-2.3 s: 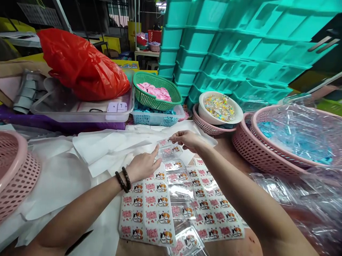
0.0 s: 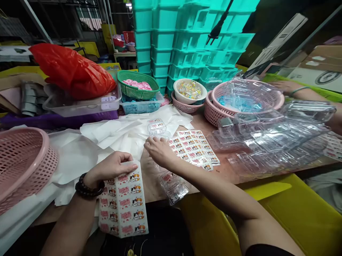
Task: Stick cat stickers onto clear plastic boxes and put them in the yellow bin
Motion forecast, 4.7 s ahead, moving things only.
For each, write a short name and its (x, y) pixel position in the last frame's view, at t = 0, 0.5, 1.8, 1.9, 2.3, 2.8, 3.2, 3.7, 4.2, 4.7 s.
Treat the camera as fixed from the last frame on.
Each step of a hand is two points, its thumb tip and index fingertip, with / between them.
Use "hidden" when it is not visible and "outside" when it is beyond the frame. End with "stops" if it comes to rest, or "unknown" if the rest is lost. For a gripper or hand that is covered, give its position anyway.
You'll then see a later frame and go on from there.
cat sticker sheet: (123, 201) (153, 194) (155, 198) (163, 182) (154, 197) (155, 189) (163, 188) (161, 189) (162, 189) (158, 192)
left hand: (139, 166)/(130, 170) (141, 178)/(137, 162) (154, 180)/(145, 188) (150, 168)/(145, 176) (154, 159)/(155, 162) (154, 156)/(156, 161) (153, 158)/(153, 164) (153, 161)/(155, 165) (153, 161)/(153, 167) (153, 161)/(152, 167)
right hand: (149, 146)/(147, 148) (152, 172)/(152, 149) (156, 200)/(147, 200) (155, 215)/(148, 212) (170, 134)/(174, 137) (173, 136)/(177, 136) (164, 133)/(170, 136) (159, 140)/(166, 140) (159, 140)/(165, 141) (164, 142)/(168, 139)

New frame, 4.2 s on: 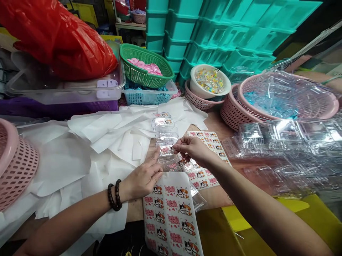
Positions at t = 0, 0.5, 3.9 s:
cat sticker sheet: (171, 215) (165, 217) (143, 185)
left hand: (161, 173)/(160, 179) (160, 172)/(158, 179) (161, 152)/(145, 126)
right hand: (169, 146)/(177, 147) (175, 147)/(181, 143) (231, 187)/(229, 162)

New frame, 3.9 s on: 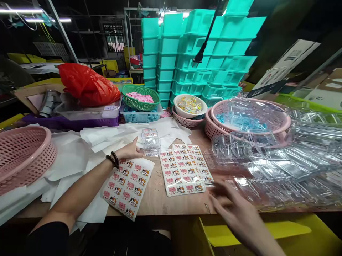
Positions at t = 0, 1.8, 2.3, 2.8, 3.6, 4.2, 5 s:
cat sticker sheet: (127, 185) (201, 231) (200, 179) (143, 185) (130, 196) (124, 216) (121, 255)
clear plastic box: hidden hidden (259, 141) (175, 159) (150, 171) stops
left hand: (144, 157)/(136, 137) (235, 195)/(223, 172) (230, 155)/(230, 155) (161, 153)/(161, 149) (140, 155)/(143, 149) (128, 210)/(135, 177) (127, 239)/(123, 233)

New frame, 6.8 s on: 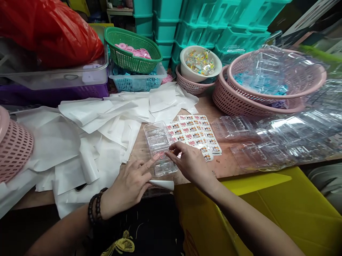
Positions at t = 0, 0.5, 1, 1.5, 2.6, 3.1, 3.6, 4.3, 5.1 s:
cat sticker sheet: (159, 186) (154, 199) (158, 226) (160, 222) (168, 175) (168, 176) (168, 205) (161, 235) (137, 214)
left hand: (147, 180)/(146, 184) (146, 192)/(150, 188) (155, 195)/(156, 192) (161, 195)/(161, 189) (159, 170)/(158, 170) (160, 170)/(158, 171) (151, 193)/(150, 197) (146, 220)/(141, 221) (120, 203)/(125, 200)
right hand: (167, 150)/(169, 149) (162, 195)/(162, 196) (161, 198)/(158, 198) (169, 203)/(157, 202) (161, 134)/(170, 136) (164, 135)/(168, 137) (186, 153)/(185, 154) (190, 170)/(187, 170) (177, 193)/(169, 178)

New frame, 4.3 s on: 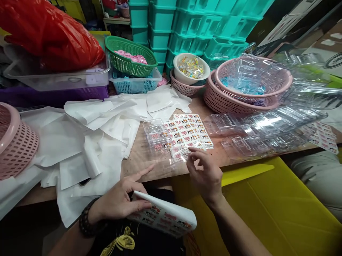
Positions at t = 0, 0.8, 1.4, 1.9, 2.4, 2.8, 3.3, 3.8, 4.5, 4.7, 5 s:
cat sticker sheet: (163, 215) (141, 199) (153, 216) (167, 194) (170, 193) (174, 192) (171, 188) (174, 167) (131, 170) (124, 184) (139, 190)
clear plastic box: (159, 139) (159, 139) (159, 139) (159, 139) (159, 139) (159, 139) (159, 139) (156, 133) (172, 146) stops
left hand: (149, 203)/(145, 206) (126, 188)/(129, 189) (160, 204)/(152, 205) (152, 186)/(156, 188) (156, 191)/(163, 193) (158, 190)/(163, 192) (157, 187)/(162, 190) (157, 155)/(154, 155) (122, 166)/(123, 170) (122, 174)/(124, 168) (135, 178)/(135, 163)
right hand: (185, 159)/(183, 159) (175, 176)/(168, 163) (172, 198)/(166, 198) (190, 159)/(190, 161) (170, 152)/(175, 157) (169, 155)/(174, 158) (174, 155)/(178, 143) (159, 127)/(160, 133) (143, 131)/(139, 122) (131, 137)/(131, 132) (140, 173)/(142, 169)

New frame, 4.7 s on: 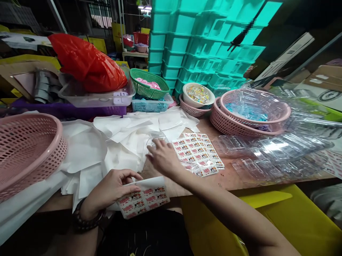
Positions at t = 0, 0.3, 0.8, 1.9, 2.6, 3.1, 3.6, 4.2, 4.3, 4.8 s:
cat sticker sheet: (143, 197) (159, 205) (168, 194) (169, 178) (169, 171) (170, 172) (167, 169) (166, 187) (167, 191) (163, 207)
left hand: (142, 186)/(142, 181) (156, 191)/(154, 176) (166, 187)/(167, 186) (159, 167)/(159, 173) (157, 166)/(155, 170) (158, 166)/(156, 170) (156, 166)/(155, 172) (161, 185)/(155, 183) (163, 185)/(161, 178) (161, 190)/(158, 189)
right hand: (149, 151)/(148, 147) (160, 187)/(160, 183) (174, 185)/(171, 181) (173, 150)/(170, 153) (158, 139)/(163, 140) (159, 139)/(163, 141) (165, 154)/(167, 146) (177, 179)/(176, 180) (176, 179)/(178, 183) (184, 192)/(179, 192)

